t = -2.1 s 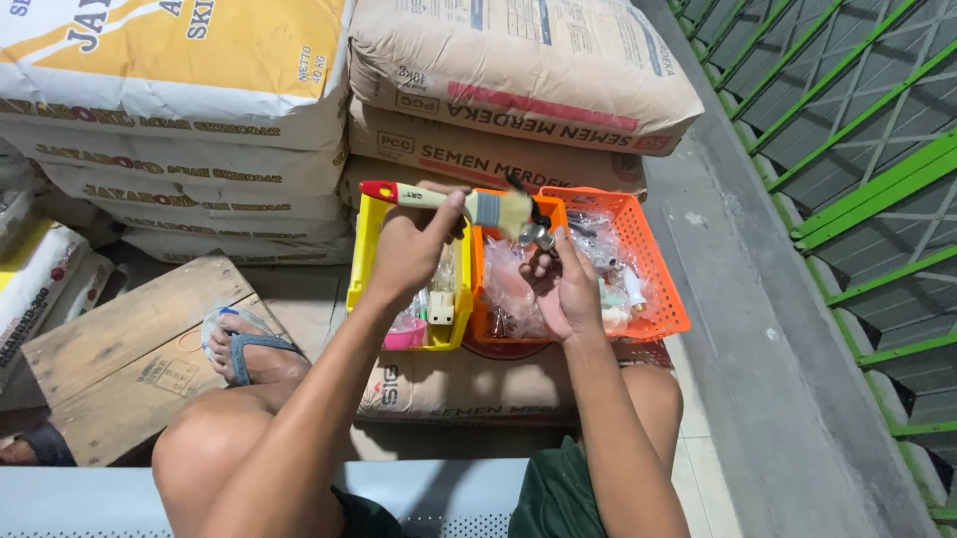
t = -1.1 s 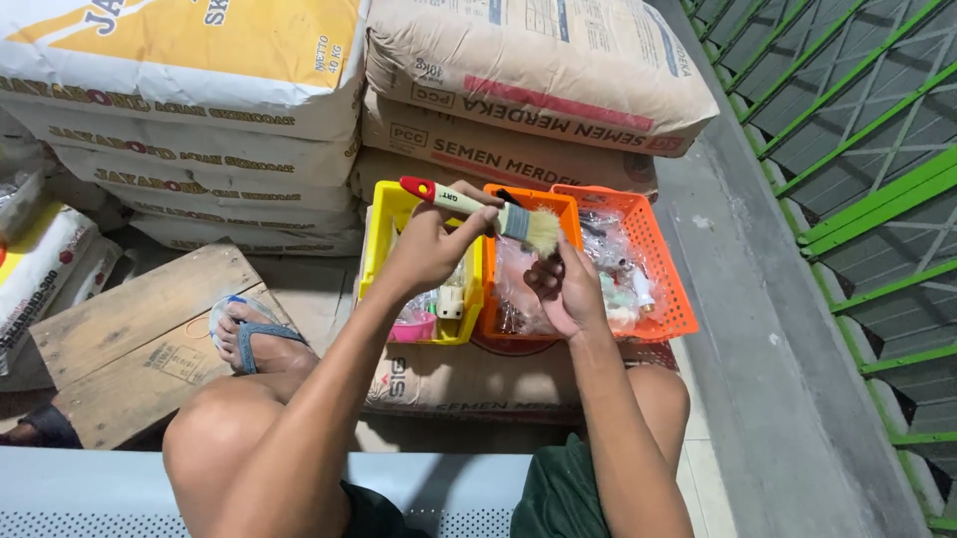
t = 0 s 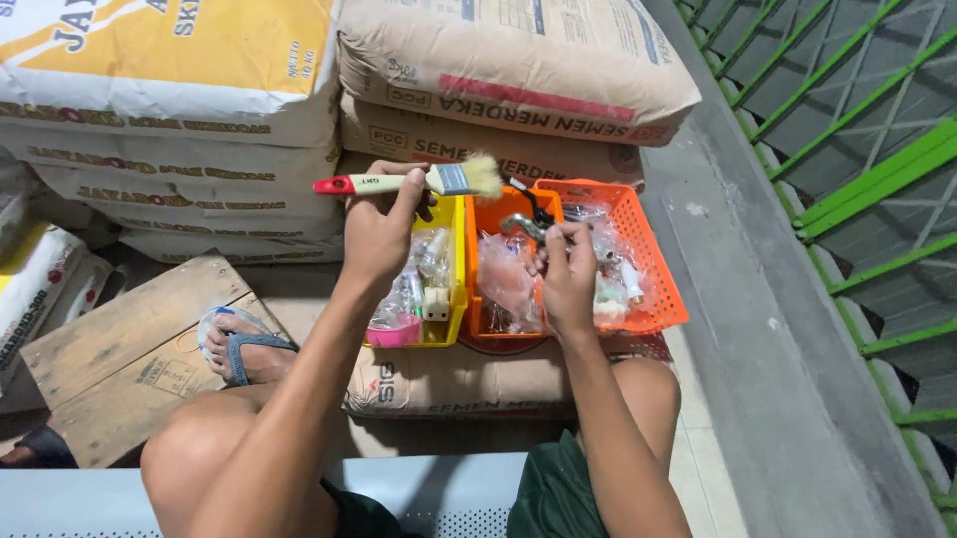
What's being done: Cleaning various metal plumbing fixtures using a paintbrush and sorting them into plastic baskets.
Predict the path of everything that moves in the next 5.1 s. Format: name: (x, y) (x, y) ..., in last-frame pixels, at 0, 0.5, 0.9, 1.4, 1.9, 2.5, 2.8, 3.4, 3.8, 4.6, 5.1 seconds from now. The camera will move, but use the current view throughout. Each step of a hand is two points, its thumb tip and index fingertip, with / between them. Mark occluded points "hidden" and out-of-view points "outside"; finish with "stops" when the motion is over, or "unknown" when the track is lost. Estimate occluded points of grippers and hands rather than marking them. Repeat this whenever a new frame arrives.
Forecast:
paintbrush with cream and red handle: (411, 181) (439, 200) (464, 224) (435, 202) (428, 204) (420, 208) (415, 201) (403, 186) (417, 190) (411, 184) (434, 189)
metal faucet with black lever: (534, 224) (539, 230) (517, 268) (523, 250) (542, 243) (522, 236) (517, 243) (521, 224) (528, 222) (523, 221) (535, 220)
left hand: (416, 176)/(426, 176) (452, 201)/(459, 199) (477, 223)/(484, 219) (451, 201)/(457, 200) (442, 200)/(450, 201) (441, 202)/(442, 210) (435, 195)/(437, 202) (417, 180)/(421, 184) (428, 185)/(436, 189) (433, 190)/(431, 186) (448, 198)/(450, 195)
right hand: (555, 229)/(547, 233) (556, 228)/(553, 229) (503, 257)/(516, 244) (510, 252)/(517, 237) (520, 244)/(531, 224) (516, 250)/(525, 233) (515, 253)/(523, 234) (526, 240)/(541, 232) (533, 236)/(548, 234) (542, 231)/(548, 240) (552, 228)/(556, 239)

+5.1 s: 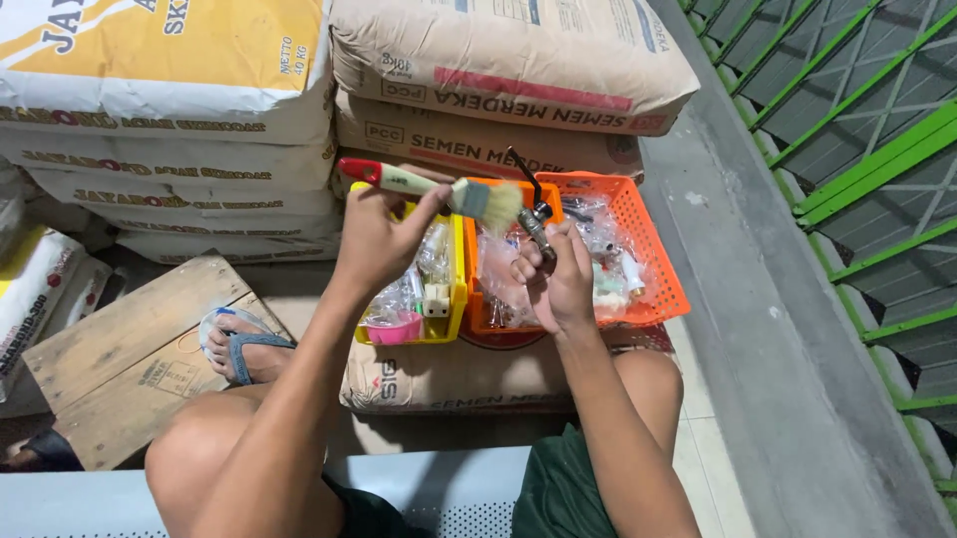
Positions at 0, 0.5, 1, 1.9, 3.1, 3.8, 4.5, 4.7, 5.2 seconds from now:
paintbrush with cream and red handle: (432, 190) (403, 175) (414, 183) (436, 189) (434, 182) (383, 165) (449, 195) (473, 220) (460, 218)
metal faucet with black lever: (534, 218) (522, 224) (525, 231) (521, 255) (514, 226) (522, 223) (534, 222) (491, 219) (469, 224)
left hand: (446, 198)/(448, 196) (420, 174)/(425, 175) (428, 183)/(437, 194) (443, 179)/(443, 206) (450, 188)/(452, 175) (381, 155)/(405, 178) (452, 190)/(462, 199) (481, 210)/(485, 232) (465, 202)/(478, 219)
right hand: (550, 226)/(555, 237) (543, 232)/(549, 241) (541, 228)/(547, 242) (531, 236)/(539, 249) (532, 234)/(543, 256) (533, 229)/(517, 232) (530, 233)/(513, 240) (484, 256)/(494, 229) (469, 317)/(461, 260)

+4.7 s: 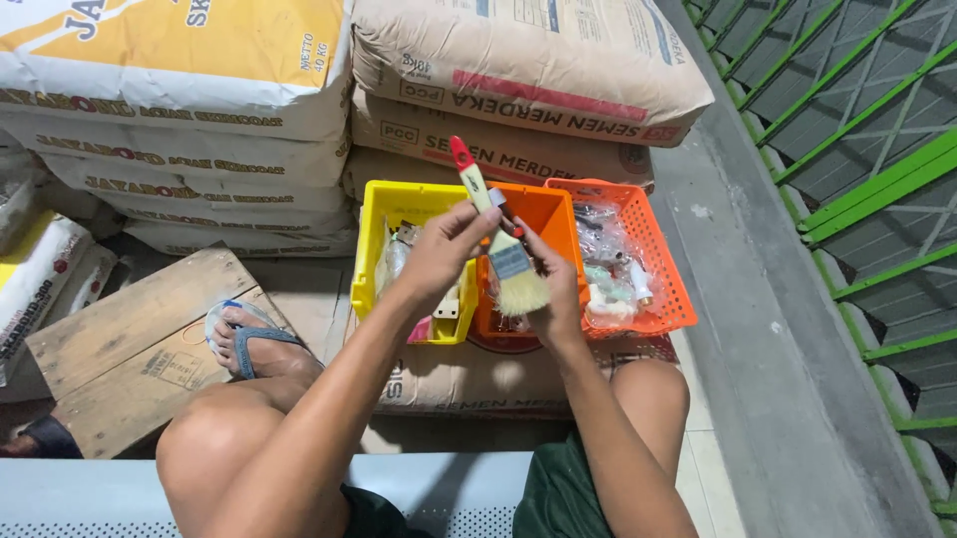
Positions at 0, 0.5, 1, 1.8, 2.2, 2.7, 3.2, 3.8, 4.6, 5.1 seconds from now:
paintbrush with cream and red handle: (490, 221) (477, 219) (515, 226) (570, 244) (580, 257) (579, 263) (569, 253) (609, 241) (551, 276) (564, 259)
metal faucet with black lever: (507, 221) (485, 225) (483, 236) (480, 255) (483, 249) (489, 244) (492, 261) (492, 257) (467, 228) (472, 232)
left hand: (499, 211)/(501, 234) (483, 203)/(494, 221) (499, 218)/(499, 184) (477, 213)/(497, 223) (486, 226)/(497, 219) (467, 208)/(494, 220) (480, 219)/(499, 241) (491, 237)/(500, 230) (454, 218)/(461, 215) (474, 221)/(464, 203)
right hand: (499, 258)/(509, 232) (481, 318)/(475, 261) (511, 260)/(499, 236) (549, 240)/(557, 247) (551, 244)/(559, 253) (560, 247)/(556, 259) (544, 248)/(541, 253) (596, 227)/(585, 217) (516, 269)/(505, 251) (531, 245)/(523, 224)

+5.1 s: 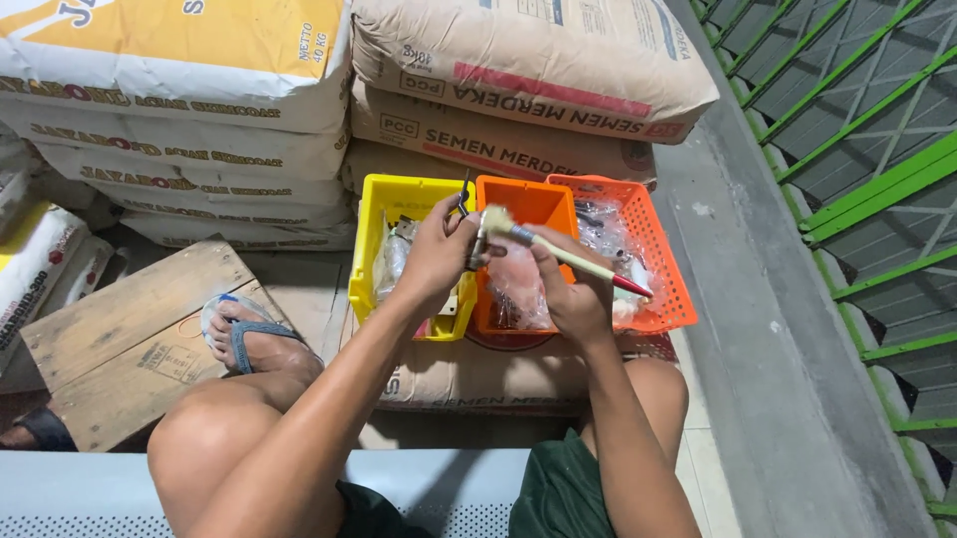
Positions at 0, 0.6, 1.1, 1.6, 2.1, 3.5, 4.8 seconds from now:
paintbrush with cream and red handle: (565, 256) (565, 255) (586, 240) (570, 239) (608, 229) (596, 235) (568, 251)
metal faucet with black lever: (473, 227) (476, 217) (481, 222) (490, 221) (511, 226) (483, 210) (481, 207)
left hand: (474, 216)/(464, 198) (479, 214)/(472, 204) (494, 218)/(480, 215) (492, 214)/(488, 192) (513, 236)/(514, 223) (462, 205)/(483, 201) (459, 195)/(493, 229)
right hand: (532, 242)/(524, 220) (531, 244)/(524, 230) (573, 233)/(557, 253) (568, 227)/(542, 235) (618, 214)/(598, 232) (597, 222)/(595, 189) (553, 241)/(535, 210)

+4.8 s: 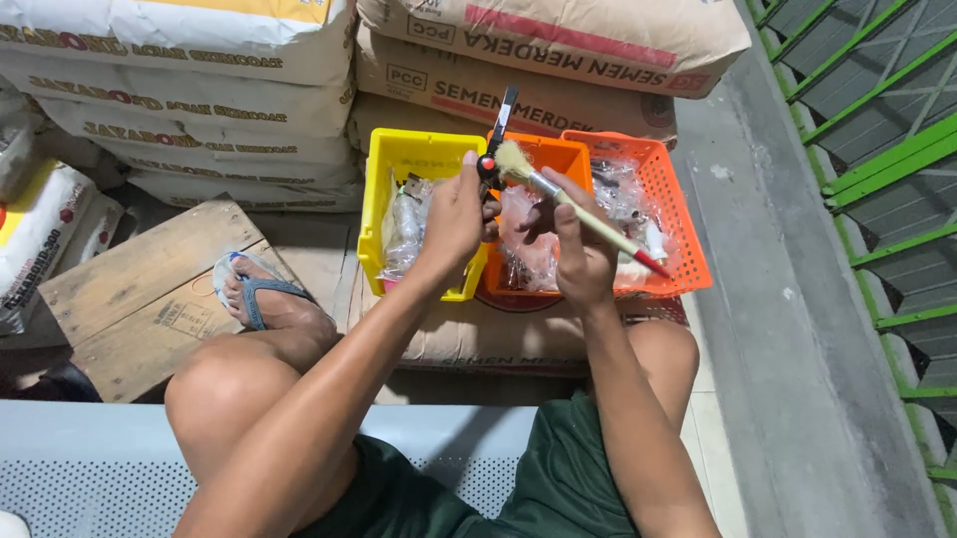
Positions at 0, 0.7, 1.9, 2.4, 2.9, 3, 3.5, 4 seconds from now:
paintbrush with cream and red handle: (580, 214) (612, 198) (608, 193) (608, 194) (608, 190) (604, 191) (654, 193) (601, 205)
metal faucet with black lever: (487, 167) (506, 179) (514, 185) (523, 197) (532, 212) (520, 201) (503, 165) (488, 169)
left hand: (465, 154)/(500, 191) (492, 160)/(515, 209) (499, 167)/(505, 216) (506, 177)/(506, 222) (521, 184)/(512, 229) (506, 177)/(505, 219) (490, 153)/(489, 158) (483, 163)/(481, 159)
right hand: (564, 202)/(545, 170) (614, 185)/(581, 189) (617, 175)/(592, 210) (620, 175)/(596, 218) (621, 169)/(602, 190) (615, 172)/(598, 206) (676, 187)/(631, 198) (587, 191)/(568, 178)

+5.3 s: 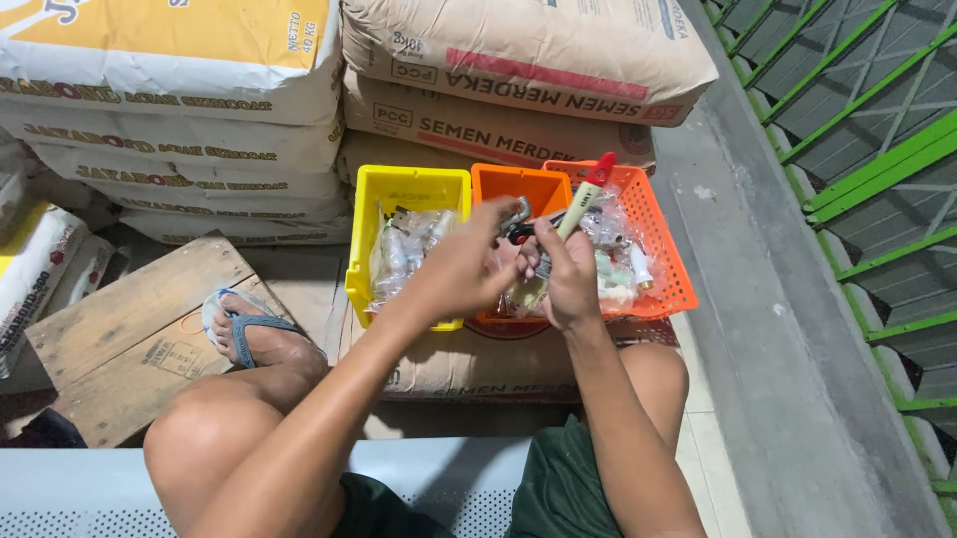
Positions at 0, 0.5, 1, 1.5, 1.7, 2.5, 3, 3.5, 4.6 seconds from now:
paintbrush with cream and red handle: (568, 221) (565, 229) (577, 225) (575, 229) (589, 218) (569, 231) (588, 214) (586, 220) (566, 241)
metal faucet with black lever: (516, 224) (490, 215) (467, 189) (473, 192) (465, 185) (466, 192) (489, 212) (494, 218) (463, 185)
left hand: (513, 261)/(511, 204) (495, 232)/(491, 224) (465, 198)/(469, 201) (469, 197)/(477, 204) (464, 188)/(475, 197) (472, 203)/(473, 206) (485, 234)/(484, 218) (487, 243)/(487, 224) (467, 189)/(472, 205)
right hand: (544, 217)/(534, 236) (574, 205)/(527, 212) (561, 212)/(562, 184) (555, 219)/(552, 192) (587, 205)/(575, 184) (558, 214)/(549, 193) (604, 200)/(582, 187) (590, 199)/(568, 185) (562, 236)/(559, 200)

